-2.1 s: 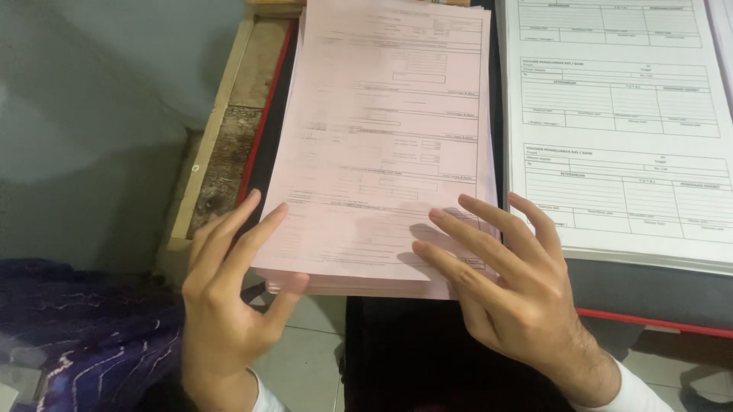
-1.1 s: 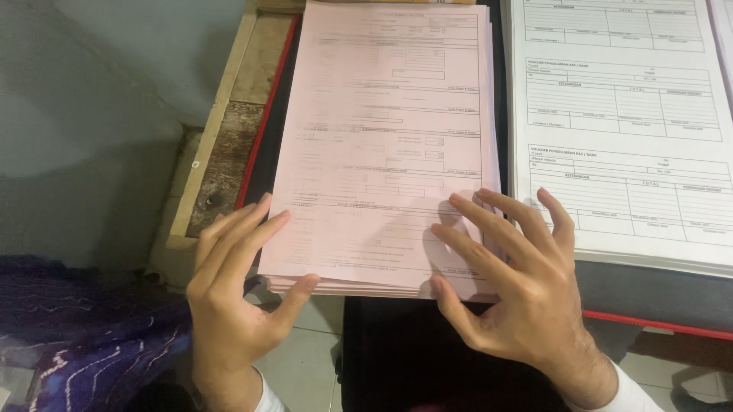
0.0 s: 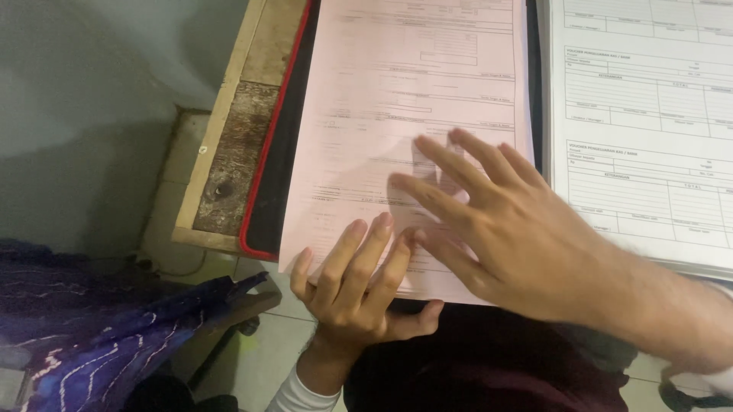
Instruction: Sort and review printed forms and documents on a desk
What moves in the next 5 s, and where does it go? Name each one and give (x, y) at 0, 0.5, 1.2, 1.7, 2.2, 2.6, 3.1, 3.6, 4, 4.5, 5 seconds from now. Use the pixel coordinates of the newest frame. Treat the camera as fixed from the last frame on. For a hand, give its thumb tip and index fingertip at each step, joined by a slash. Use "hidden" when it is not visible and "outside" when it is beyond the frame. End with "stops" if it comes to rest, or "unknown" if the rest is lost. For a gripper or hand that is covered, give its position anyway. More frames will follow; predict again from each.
pink form with faint printed sections: (412, 128) (422, 126) (416, 125) (423, 112) stops
white form with TOP logo: hidden hidden hidden hidden outside outside outside outside outside (713, 94) (672, 97)
left hand: (442, 307)/(405, 240) (448, 313)/(419, 250) (450, 294)/(406, 246) (456, 294)/(402, 235) (453, 281)/(413, 231) (605, 206)/(580, 126) (627, 165)/(644, 96) (598, 173)/(616, 113) (610, 162)/(624, 103) (669, 82)/(628, 19) (628, 104)/(600, 51)
right hand: (418, 242)/(395, 175) (374, 101)/(379, 16) (386, 123)/(383, 48) (514, 338)/(488, 235) outside outside outside outside outside (725, 204)/outside (648, 213)/(666, 167)

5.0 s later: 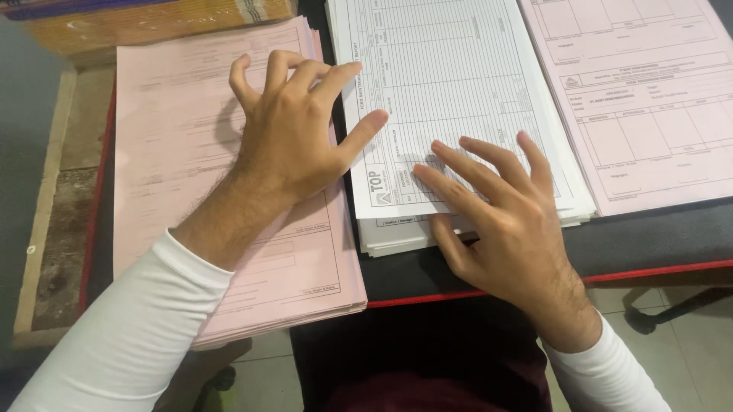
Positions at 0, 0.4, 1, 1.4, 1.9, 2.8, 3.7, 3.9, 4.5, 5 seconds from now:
white form with TOP logo: (447, 92) (450, 81) (446, 83) (445, 67) stops
pink delivery form with two tables: (641, 80) (641, 80) (641, 80) (641, 80) (641, 80) (658, 76) hidden hidden (300, 126) (276, 138)
left hand: (384, 116)/(357, 71) (379, 132)/(353, 85) (375, 129)/(359, 79) (376, 129)/(361, 77) (376, 125)/(361, 74) (375, 104)/(353, 60) (101, 13)/(110, 33) (119, 24)/(99, 75) (140, 27)/(141, 54) (188, 64)/(140, 85)
right hand: (434, 211)/(419, 171) (447, 204)/(435, 168) (447, 194)/(447, 174) (642, 175)/(661, 133) (651, 186)/(676, 146) (706, 206)/(727, 138) unknown

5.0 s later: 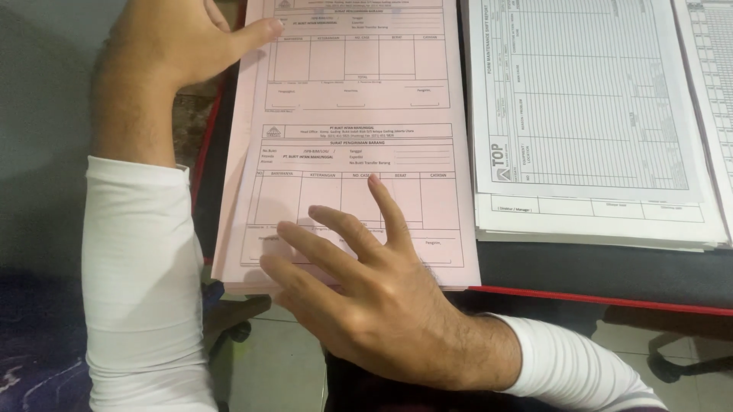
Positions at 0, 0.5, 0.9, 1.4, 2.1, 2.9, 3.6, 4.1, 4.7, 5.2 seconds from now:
pink delivery form with two tables: (353, 126) (338, 114) (344, 117) (339, 116) (333, 117) (343, 123) (358, 123) (341, 129) stops
left hand: (282, 35)/(227, 50) (267, 34)/(234, 28) (293, 37)/(251, 7) (283, 30)/(255, 2) (307, 39)/outside (320, 35)/outside (322, 43)/(286, 9) (349, 62)/(337, 12) (338, 56)/outside (323, 60)/outside
right hand: (282, 286)/(274, 257) (349, 297)/(337, 214) (357, 291)/(340, 223) (355, 294)/(339, 220) (293, 312)/(272, 243) (230, 327)/(223, 259) (259, 300)/(270, 199) (271, 269)/(290, 199) (273, 336)/(277, 217) (480, 381)/(429, 324)

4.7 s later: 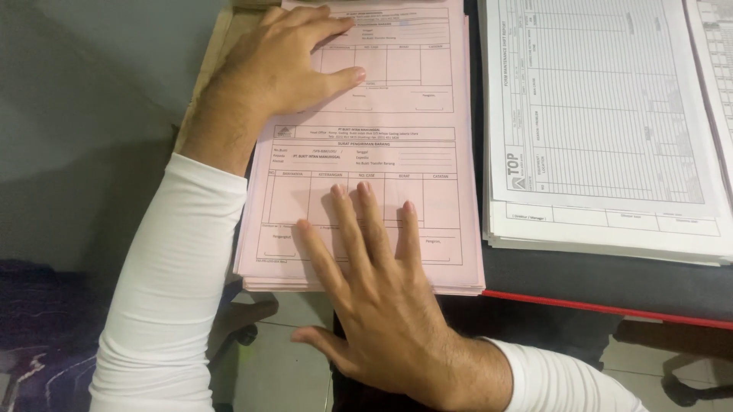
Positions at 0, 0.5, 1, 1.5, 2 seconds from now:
white form with dense grid: (717, 69) (717, 69) (717, 69) outside outside
left hand: (361, 75)/(348, 19) (347, 78)/(341, 20) (309, 80)/(304, 31) (298, 84)/(296, 35) (300, 84)/(294, 35)
right hand: (289, 337)/(300, 222) (491, 383)/(442, 327) (707, 248)/outside outside outside

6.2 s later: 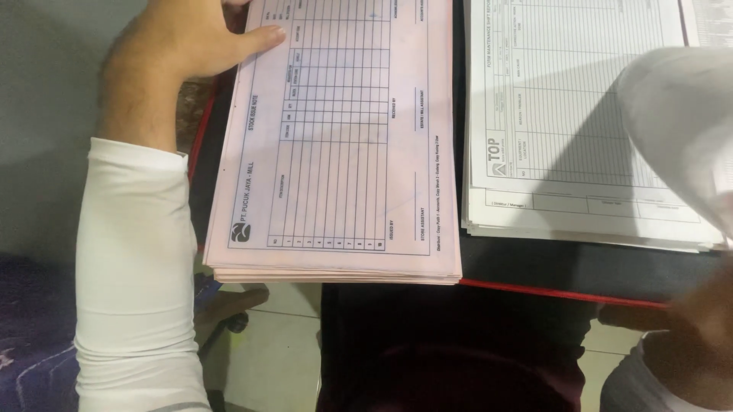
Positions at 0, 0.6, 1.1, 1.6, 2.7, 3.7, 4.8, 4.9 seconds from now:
white form with dense grid: (685, 120) (544, 81) (608, 83) (611, 91) (595, 94) (569, 89) (577, 87) (576, 87)
left hand: (278, 35)/(244, 22) (279, 36)/(276, 12) (283, 36)/(271, 5) (279, 37)/outside (272, 31)/outside (494, 35)/outside (518, 96)/(531, 27) (518, 104)/(530, 27)
right hand: (680, 274)/(716, 193) (536, 170)/(520, 176) (576, 162)/(563, 170) (585, 173)/(565, 176) (566, 199)/(540, 181) (499, 216)/(509, 181) (498, 219)/(506, 165) (499, 220)/(506, 165)

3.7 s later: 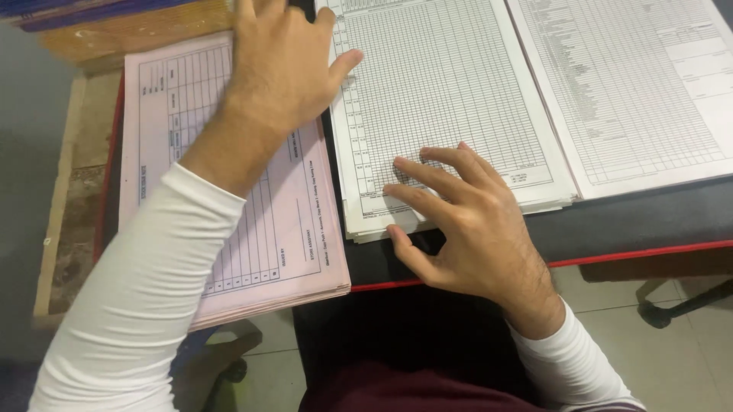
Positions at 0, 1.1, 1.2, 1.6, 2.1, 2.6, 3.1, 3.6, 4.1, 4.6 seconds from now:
white checklist form with text column: (630, 69) (630, 69) (630, 69) (630, 69) (630, 69) (630, 69) (630, 69) (630, 69) (630, 69) (661, 43)
left hand: (363, 57)/(320, 18) (393, 108)/(391, 44) (396, 115)/(391, 44) (405, 133)/(396, 42) (410, 136)/(397, 40) (412, 136)/(396, 39) (409, 135)/(397, 36) (415, 131)/(404, 34) stops
right hand: (389, 226)/(387, 192) (392, 228)/(386, 177) (394, 228)/(387, 176) (400, 182)/(390, 119) (440, 128)/(405, 1) (481, 221)/(432, 98) (512, 295)/(502, 169) (634, 158)/(656, 127) (625, 152)/(648, 98) (648, 144)/(671, 92)

